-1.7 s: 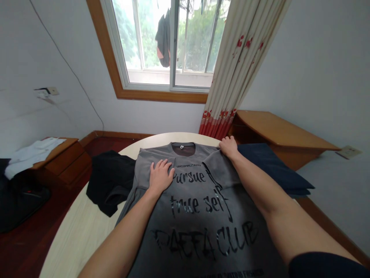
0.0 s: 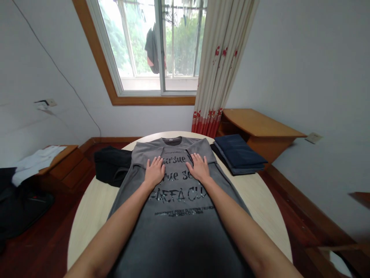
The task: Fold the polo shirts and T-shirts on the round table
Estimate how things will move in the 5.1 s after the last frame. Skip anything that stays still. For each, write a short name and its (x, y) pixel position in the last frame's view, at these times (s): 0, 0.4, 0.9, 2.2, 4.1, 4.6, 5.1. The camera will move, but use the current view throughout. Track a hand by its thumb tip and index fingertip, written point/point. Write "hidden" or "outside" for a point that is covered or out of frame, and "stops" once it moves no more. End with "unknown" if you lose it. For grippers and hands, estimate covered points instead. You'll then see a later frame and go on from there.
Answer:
grey printed T-shirt: (176, 196) (176, 196) (176, 196) (188, 205) (188, 196) (191, 194) (187, 195)
left hand: (164, 165)/(164, 158) (156, 185)/(157, 178) (139, 208)/(136, 193) (180, 246)/(172, 244) (165, 145)/(163, 140) unknown
right hand: (187, 162)/(192, 154) (201, 177)/(202, 169) (221, 193)/(223, 183) (230, 203)/(228, 192) (176, 226)/(167, 224) stops

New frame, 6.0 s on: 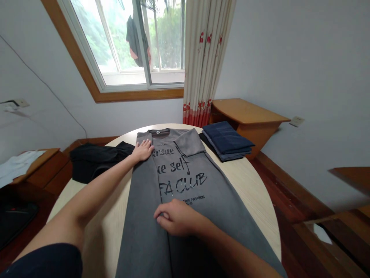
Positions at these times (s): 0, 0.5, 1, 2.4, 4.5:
grey printed T-shirt: (179, 189) (175, 212) (175, 212) (174, 190) (167, 188)
left hand: (153, 146)/(151, 141) (158, 250)/(165, 217) outside (200, 245)/(204, 242) (193, 249)/(196, 248)
right hand: (160, 219)/(153, 219) (168, 190)/(168, 194) (206, 181)/(207, 177) (194, 141)/(194, 140) (178, 135)/(179, 132)

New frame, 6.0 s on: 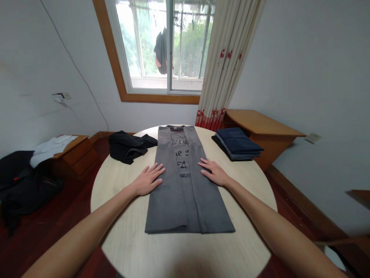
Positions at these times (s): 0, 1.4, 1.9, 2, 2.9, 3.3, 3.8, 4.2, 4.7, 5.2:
grey printed T-shirt: (184, 174) (182, 158) (186, 182) (186, 199) (185, 197) (185, 194) (185, 194) (184, 175) stops
right hand: (202, 169)/(198, 162) (204, 155)/(206, 156) (221, 199)/(225, 194) (228, 205)/(226, 202) (201, 157)/(198, 154) (184, 174)/(185, 164) (205, 169)/(206, 161) (206, 159)/(204, 155) (189, 184)/(186, 172) (223, 186)/(212, 181)

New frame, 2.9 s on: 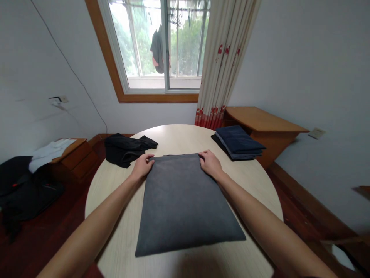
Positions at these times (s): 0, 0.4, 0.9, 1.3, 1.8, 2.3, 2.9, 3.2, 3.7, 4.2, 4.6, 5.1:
grey printed T-shirt: (184, 201) (183, 198) (183, 198) (183, 178) (183, 178) (183, 178) (184, 161) (182, 167) (184, 169) (183, 174) stops
left hand: (155, 160)/(155, 155) (177, 182)/(175, 171) (157, 177)/(152, 168) (158, 162)/(158, 156) (181, 195)/(183, 183) (147, 201)/(160, 192) (153, 153)/(156, 154) (159, 164)/(157, 157) (157, 168)/(155, 153) unknown
right hand: (200, 158)/(197, 155) (183, 177)/(184, 166) (204, 170)/(206, 162) (205, 160)/(203, 156) (187, 188)/(184, 175) (223, 189)/(212, 183) (214, 150)/(211, 155) (207, 164)/(208, 156) (211, 163)/(210, 155) (210, 171)/(210, 161) (188, 171)/(186, 161) (200, 164)/(202, 158)

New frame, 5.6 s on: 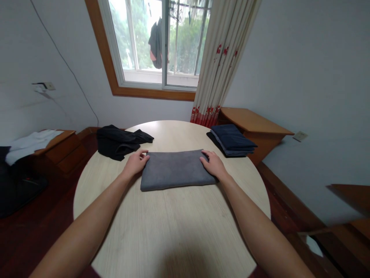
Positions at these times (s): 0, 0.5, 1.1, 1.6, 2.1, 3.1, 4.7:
grey printed T-shirt: (178, 169) (178, 169) (178, 170) (178, 168) (179, 169) (172, 179) (229, 138)
left hand: (149, 156)/(148, 152) (152, 155)/(149, 153) (149, 158)/(149, 155) (149, 153)/(148, 152) (172, 195)/(174, 168) (161, 154)/(159, 155) (174, 167)/(179, 171)
right hand: (201, 157)/(201, 151) (204, 155)/(202, 153) (203, 157)/(200, 155) (203, 156)/(200, 151) (192, 161)/(191, 155) (184, 170)/(183, 169) (219, 131)/(223, 129)

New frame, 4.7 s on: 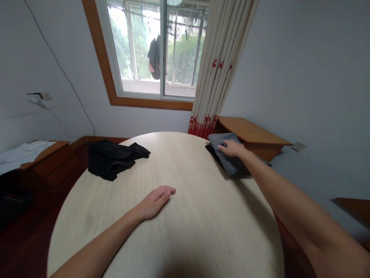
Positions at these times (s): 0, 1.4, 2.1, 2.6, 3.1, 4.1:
grey printed T-shirt: (230, 154) (236, 160) stops
black polo shirt: (113, 158) (173, 182) (164, 182) (172, 182) (177, 183) (179, 177)
left hand: (171, 192)/(177, 194) (173, 207)/(175, 200) (170, 187)/(166, 187) (170, 196)/(167, 175) (177, 226)/(179, 188) (152, 181)/(148, 174)
right hand: (218, 146)/(222, 144) (189, 182)/(186, 174) (180, 194)/(180, 192) (194, 176)/(191, 177) (198, 173)/(196, 173) (226, 163)/(224, 162)

